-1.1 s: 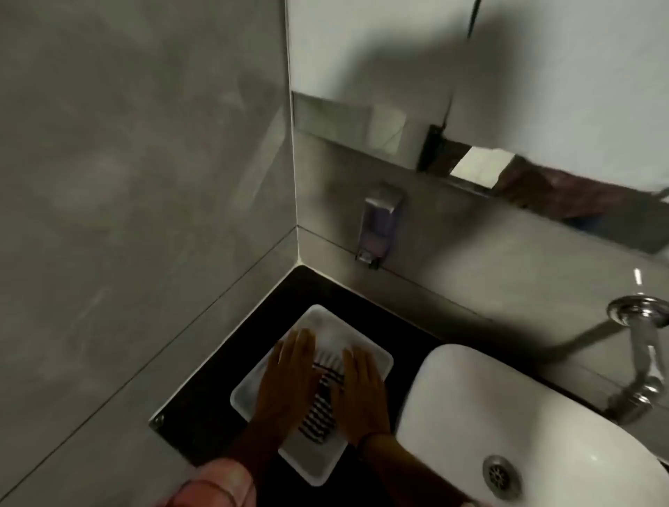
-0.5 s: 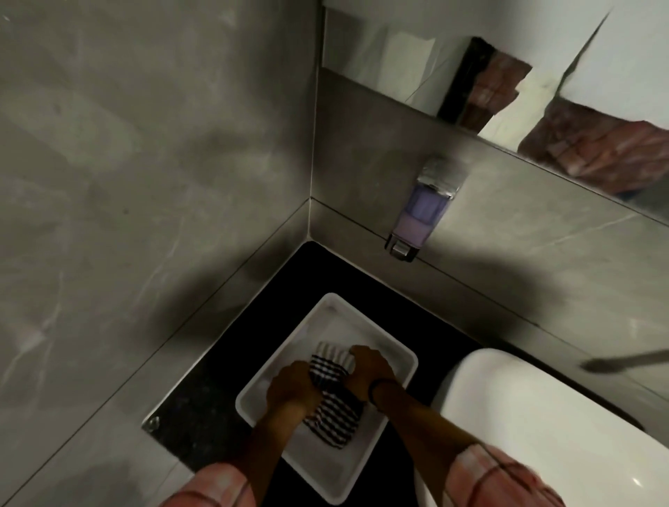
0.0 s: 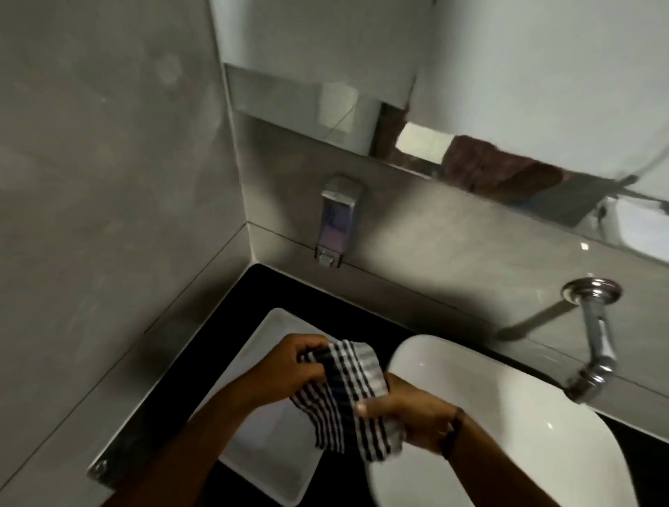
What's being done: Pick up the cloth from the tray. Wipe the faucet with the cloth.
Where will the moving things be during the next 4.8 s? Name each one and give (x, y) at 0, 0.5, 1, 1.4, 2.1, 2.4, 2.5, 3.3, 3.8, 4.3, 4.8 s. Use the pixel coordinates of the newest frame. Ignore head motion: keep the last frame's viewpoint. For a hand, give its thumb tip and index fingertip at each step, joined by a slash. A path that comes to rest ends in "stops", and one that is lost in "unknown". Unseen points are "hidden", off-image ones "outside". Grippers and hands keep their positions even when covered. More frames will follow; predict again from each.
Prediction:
black and white checkered cloth: (345, 399) (585, 495) outside (599, 299) (594, 327) (595, 319) (594, 328) (582, 305) (609, 314) (589, 321) (587, 318)
left hand: (322, 370)/(341, 359) (438, 400)/(418, 346) (436, 421)/(405, 356) (442, 422)/(406, 354) (448, 419)/(411, 351) (448, 422)/(412, 354) (447, 422)/(410, 355) (449, 423)/(411, 356) (445, 421)/(406, 367) (444, 411)/(410, 357) (447, 415)/(413, 357)
right hand: (350, 413)/(338, 387) outside/(567, 479) outside (555, 336)/(583, 292) (604, 286)/(587, 293) (619, 309)/(575, 303) (632, 305)/(576, 302) (544, 346)/(543, 322) (587, 315)/(593, 296) (615, 299)/(559, 298) (595, 296)/(582, 315)

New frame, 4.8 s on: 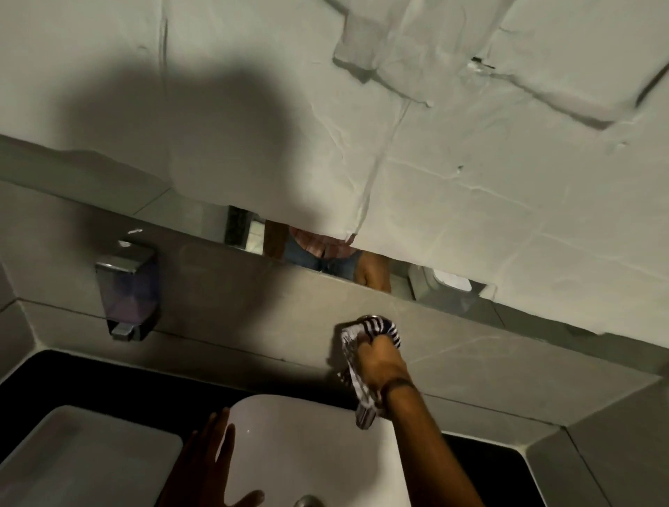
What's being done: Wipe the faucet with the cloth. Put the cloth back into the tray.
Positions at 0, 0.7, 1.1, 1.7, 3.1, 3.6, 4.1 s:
black and white checkered cloth: (362, 350) (363, 362) (356, 359) (358, 369) outside outside outside
left hand: (265, 483)/(235, 426) (263, 491)/(234, 432) (261, 491)/(221, 450) (261, 496)/(226, 448) outside outside outside
right hand: (363, 330)/(361, 348) (368, 348)/(371, 358) (371, 331)/(365, 348) (367, 339)/(368, 358) unknown

